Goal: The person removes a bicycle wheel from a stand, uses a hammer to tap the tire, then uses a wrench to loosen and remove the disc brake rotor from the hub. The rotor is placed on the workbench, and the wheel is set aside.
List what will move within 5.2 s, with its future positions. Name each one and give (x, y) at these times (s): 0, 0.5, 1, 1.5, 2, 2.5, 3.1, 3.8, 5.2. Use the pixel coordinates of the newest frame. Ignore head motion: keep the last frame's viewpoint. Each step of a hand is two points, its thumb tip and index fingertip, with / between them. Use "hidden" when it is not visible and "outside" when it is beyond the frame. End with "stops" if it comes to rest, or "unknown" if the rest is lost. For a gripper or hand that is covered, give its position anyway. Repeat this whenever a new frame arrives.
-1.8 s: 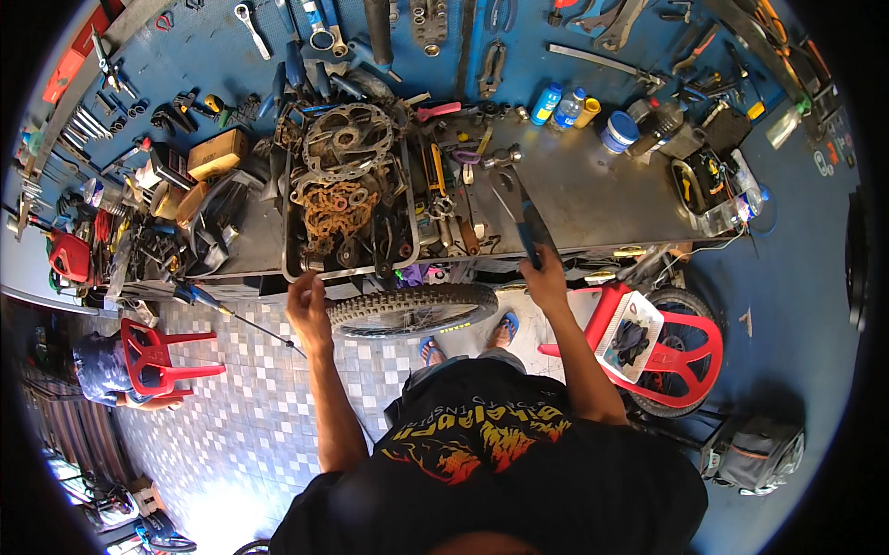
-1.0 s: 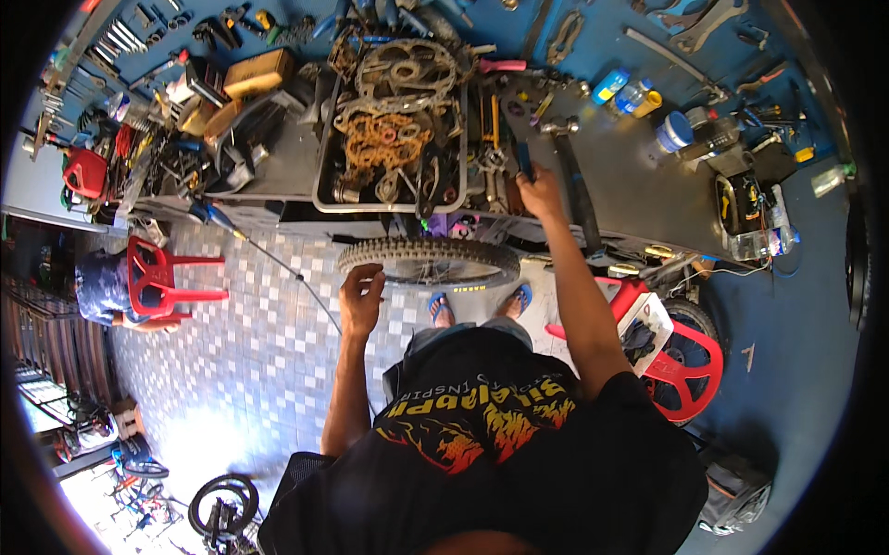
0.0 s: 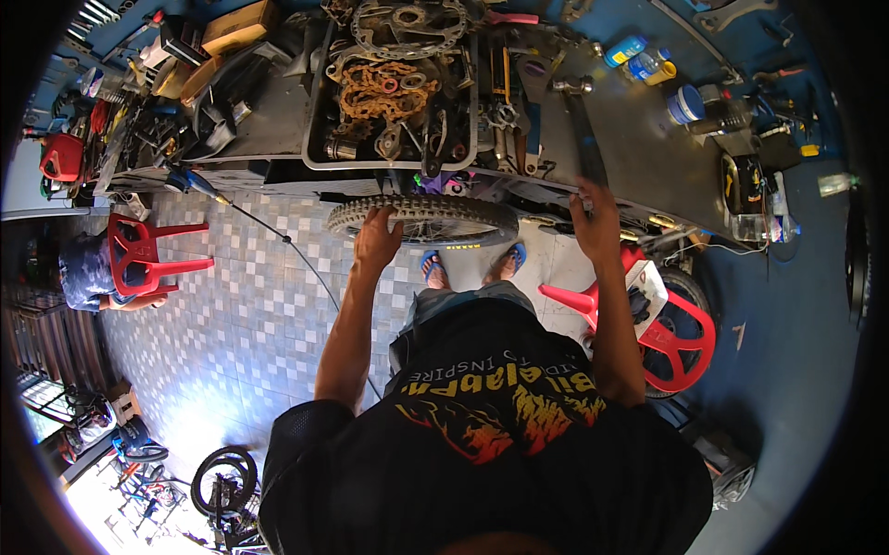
bicycle wheel with knobby tire: (422, 221) (424, 223) (434, 261) (463, 343) (394, 428) (367, 514) (374, 462) (439, 345) (465, 304)
left hand: (399, 223)/(393, 209) (415, 224)/(419, 199) (424, 277)/(425, 257) (451, 375)/(421, 358) outside outside outside (452, 365)/(441, 341) (489, 358)/(492, 342)
right hand: (575, 198)/(581, 179) (613, 258)/(620, 236) (633, 261)/(634, 241) (580, 283)/(576, 266) (505, 295)/(462, 309) (581, 341)/(523, 359) (510, 334)/(502, 314) (618, 198)/(627, 175) (568, 261)/(575, 255)

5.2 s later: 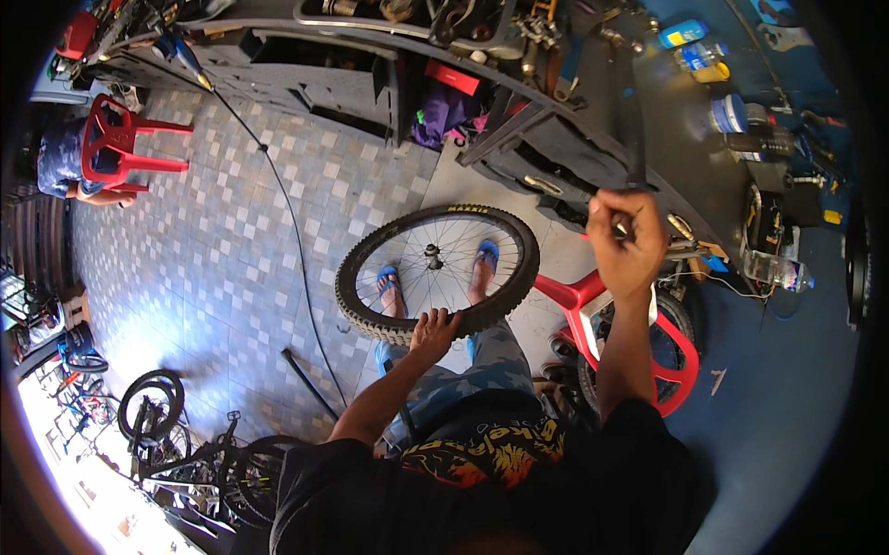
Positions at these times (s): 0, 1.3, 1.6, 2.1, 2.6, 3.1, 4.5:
black-handled hammer: (631, 108) (665, 191) (543, 225) (514, 255) (494, 252) (485, 251) (464, 248)
thin metal punch rod: (621, 229) (380, 213) (414, 224) (433, 236) (439, 244) (439, 249) (440, 259)
left hand: (449, 330)/(457, 312) (390, 226)/(393, 220) (424, 227)/(421, 225) (438, 238)/(436, 237) (440, 250)/(441, 246) (442, 254)/(441, 253) (438, 262)/(439, 258)
right hand: (591, 204)/(603, 197) (679, 165)/(670, 150) (540, 254)/(541, 248) (509, 273)/(509, 273) (494, 268)/(493, 264) (485, 266)/(485, 263) (453, 248)/(455, 240)

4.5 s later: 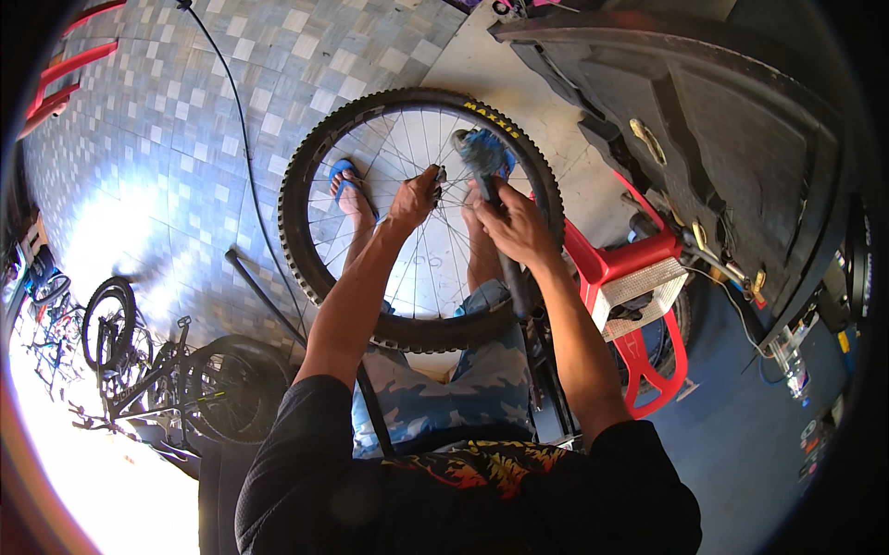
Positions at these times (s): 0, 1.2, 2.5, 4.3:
black-handled hammer: (493, 201) (467, 187) (506, 167) (481, 89)
thin metal punch rod: (439, 176) (431, 184) (441, 150) (436, 163)
left hand: (435, 182)/(439, 175) (433, 190)/(432, 187) (446, 160)/(442, 164) (441, 171)/(437, 173)
right hand: (474, 198)/(479, 178) (467, 208)/(481, 195) (500, 184)/(513, 176) (482, 100)/(493, 94)

